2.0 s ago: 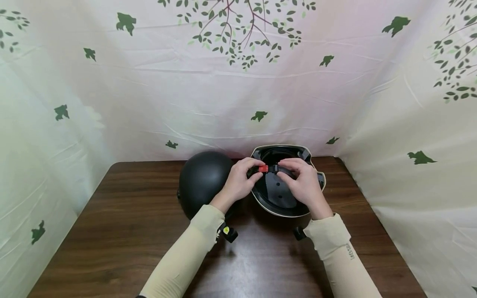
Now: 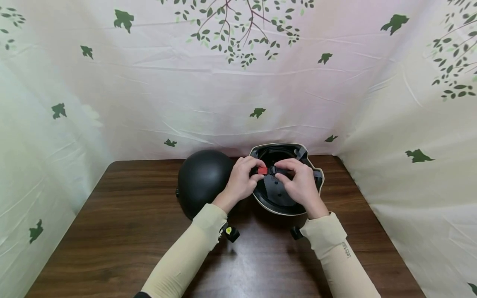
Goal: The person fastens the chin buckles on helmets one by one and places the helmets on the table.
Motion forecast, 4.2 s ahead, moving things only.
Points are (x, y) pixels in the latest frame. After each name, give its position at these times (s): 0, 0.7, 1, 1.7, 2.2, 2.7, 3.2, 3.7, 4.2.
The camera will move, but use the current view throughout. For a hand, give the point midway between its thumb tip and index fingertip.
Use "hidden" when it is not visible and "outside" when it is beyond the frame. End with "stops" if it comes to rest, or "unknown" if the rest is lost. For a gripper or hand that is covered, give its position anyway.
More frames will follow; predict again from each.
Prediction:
left hand: (268, 172) (269, 173) (269, 172) (268, 172) (269, 172) (271, 172) (267, 183) (258, 178) (258, 183)
right hand: (280, 170) (278, 172) (278, 172) (277, 172) (277, 173) (278, 171) (305, 177) (316, 172) (319, 176)

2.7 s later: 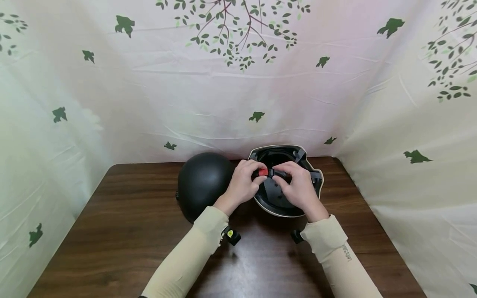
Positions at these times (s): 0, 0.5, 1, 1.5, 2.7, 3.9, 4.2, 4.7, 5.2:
left hand: (270, 174) (266, 185) (257, 180) (257, 185) (255, 186) (256, 185) (258, 186) (262, 189) (264, 190)
right hand: (278, 174) (304, 179) (315, 174) (319, 178) (322, 180) (321, 180) (322, 179) (327, 175) (327, 172)

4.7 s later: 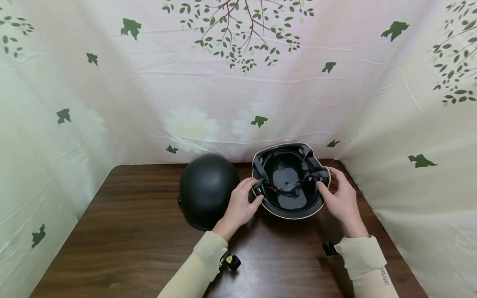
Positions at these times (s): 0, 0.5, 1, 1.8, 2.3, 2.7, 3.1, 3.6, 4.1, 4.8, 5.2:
left hand: (264, 189) (266, 190) (268, 192) (272, 199) (275, 198) (278, 199) (277, 198) (286, 180) (308, 162) (316, 166) (311, 166)
right hand: (328, 175) (328, 172) (327, 168) (324, 169) stops

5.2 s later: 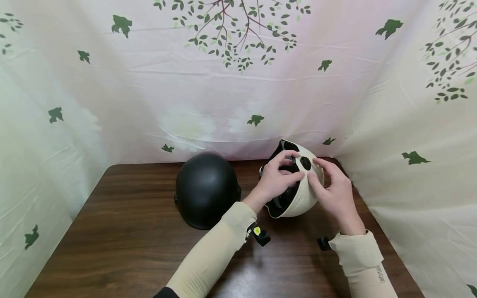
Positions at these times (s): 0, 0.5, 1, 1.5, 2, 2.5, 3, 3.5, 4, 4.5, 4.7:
left hand: (308, 165) (295, 164) (285, 165) (279, 166) (276, 168) (274, 169) (267, 169) (265, 169) stops

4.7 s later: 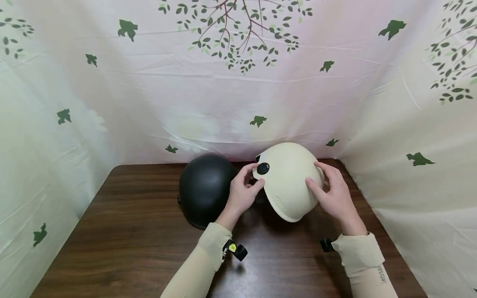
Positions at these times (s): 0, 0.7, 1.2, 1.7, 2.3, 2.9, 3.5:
cream helmet with black lining: (289, 181) (290, 183) (289, 186) (288, 188) (289, 190) (289, 192) (284, 187)
left hand: (265, 173) (267, 177) (269, 180) (271, 181) (274, 184) (275, 189) (275, 206)
right hand: (316, 172) (317, 173) (312, 178) (309, 180) (305, 184) (300, 186) (297, 181)

